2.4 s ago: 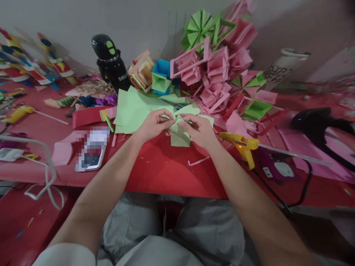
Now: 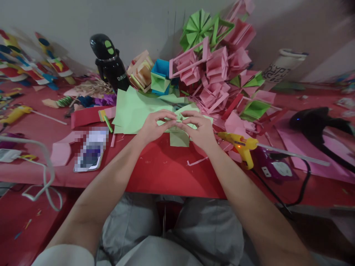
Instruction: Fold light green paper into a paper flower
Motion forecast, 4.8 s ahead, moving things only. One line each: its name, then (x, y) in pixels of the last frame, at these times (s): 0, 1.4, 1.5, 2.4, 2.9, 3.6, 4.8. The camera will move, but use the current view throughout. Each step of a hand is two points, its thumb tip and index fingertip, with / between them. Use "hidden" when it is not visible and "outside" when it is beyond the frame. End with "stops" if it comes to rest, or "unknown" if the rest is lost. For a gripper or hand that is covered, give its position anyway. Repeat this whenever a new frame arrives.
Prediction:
left hand: (177, 122)/(177, 123) (176, 122)/(176, 119) (177, 121)/(174, 120) (174, 122)/(168, 118) (178, 124)/(175, 123) (176, 122)/(174, 124) (174, 122)/(171, 113)
right hand: (177, 124)/(178, 126) (178, 122)/(181, 124) (178, 122)/(182, 124) (178, 123)/(183, 124) (178, 123)/(184, 118) (180, 124)/(179, 122) (179, 122)/(184, 117)

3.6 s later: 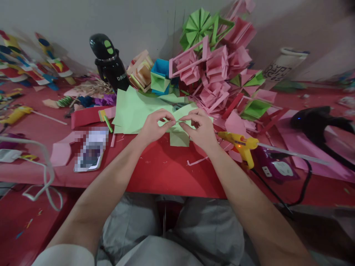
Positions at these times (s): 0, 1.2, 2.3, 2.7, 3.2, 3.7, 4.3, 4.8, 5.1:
left hand: (176, 122)/(174, 123) (174, 122)/(170, 113) (176, 119)/(179, 116) (178, 120)/(179, 117) (175, 119)/(174, 113) (173, 117)/(174, 113) (174, 117)/(175, 115) (177, 119)/(179, 120) (178, 121)/(174, 124)
right hand: (180, 124)/(179, 121) (178, 122)/(184, 117) (178, 120)/(178, 120) (178, 121)/(177, 119) (185, 114)/(181, 119) (181, 117)/(181, 117) (180, 122)/(178, 124) (181, 119)/(182, 127) (180, 122)/(177, 125)

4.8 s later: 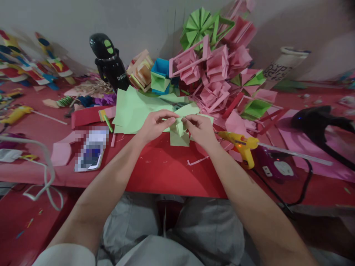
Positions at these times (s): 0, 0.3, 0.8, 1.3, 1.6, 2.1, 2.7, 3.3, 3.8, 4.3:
small folded light green paper: (179, 126) (178, 128) (178, 131) (178, 132) (178, 132) (177, 133) (177, 134) (177, 132) (179, 126) (177, 122)
left hand: (178, 119)/(179, 119) (178, 121)/(174, 123) (178, 125)/(174, 128) (176, 124)/(172, 129) (176, 126)/(173, 129) (178, 127)/(172, 129) (178, 128)/(173, 131) (173, 129)/(169, 134) (177, 123)/(174, 121) (172, 118)/(170, 117)
right hand: (181, 119)/(183, 127) (180, 122)/(177, 125) (178, 124)/(176, 127) (178, 124)/(176, 126) (177, 124)/(176, 128) (175, 126)/(174, 129) (174, 125)/(178, 130) (177, 124)/(179, 128) (183, 116)/(184, 122) (185, 113)/(184, 117)

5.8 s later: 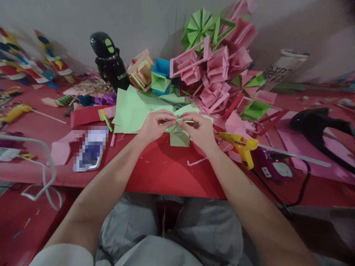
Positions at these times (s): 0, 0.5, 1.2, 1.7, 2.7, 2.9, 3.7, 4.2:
left hand: (177, 122)/(178, 121) (178, 122)/(174, 120) (174, 120)/(169, 112) (176, 121)/(173, 116) (175, 124)/(172, 126) (178, 125)/(176, 127) (175, 120)/(172, 121) (176, 121)/(169, 126)
right hand: (178, 122)/(179, 122) (178, 122)/(182, 123) (180, 120)/(184, 121) (179, 121)/(185, 119) (176, 123)/(178, 127) (179, 123)/(180, 128) (177, 124)/(184, 134) (173, 125)/(178, 132)

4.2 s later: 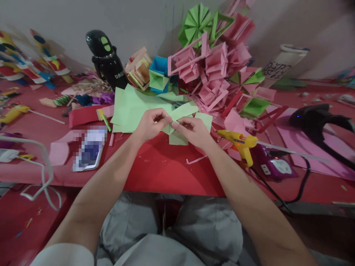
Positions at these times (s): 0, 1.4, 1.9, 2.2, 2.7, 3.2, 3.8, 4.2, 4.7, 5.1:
large light green paper sheet: (137, 108) (146, 111) (146, 112) (146, 112) (136, 102) (120, 53) (168, 93) (171, 102) (174, 106) (173, 134)
left hand: (174, 119)/(167, 125) (141, 113)/(140, 107) (131, 114)/(126, 104) (126, 110)/(121, 99) (109, 84)/(108, 86) (107, 74)/(105, 74) unknown
right hand: (171, 124)/(176, 131) (197, 109)/(201, 114) (177, 127)/(175, 124) (174, 131)/(173, 127) (170, 134)/(169, 127) (187, 113)/(181, 109) (195, 115)/(193, 97) (174, 123)/(168, 114) (191, 105)/(193, 96) (179, 123)/(181, 116)

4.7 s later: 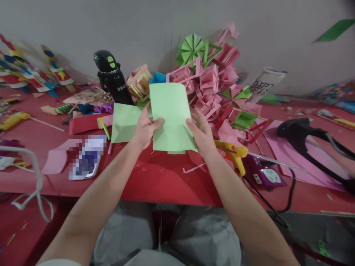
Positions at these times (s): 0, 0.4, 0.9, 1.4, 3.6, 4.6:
large light green paper sheet: (171, 117) (171, 143) (175, 150) (175, 150) (168, 147) (165, 142)
left hand: (167, 119)/(155, 101) (168, 125)/(161, 120) (168, 123)/(165, 123) (168, 123)/(165, 124) (158, 121)/(158, 119) (154, 118)/(153, 116)
right hand: (187, 118)/(188, 109) (176, 133)/(178, 127) (177, 132)/(182, 126) (177, 133)/(182, 125) (191, 117)/(194, 130) (184, 122)/(189, 135)

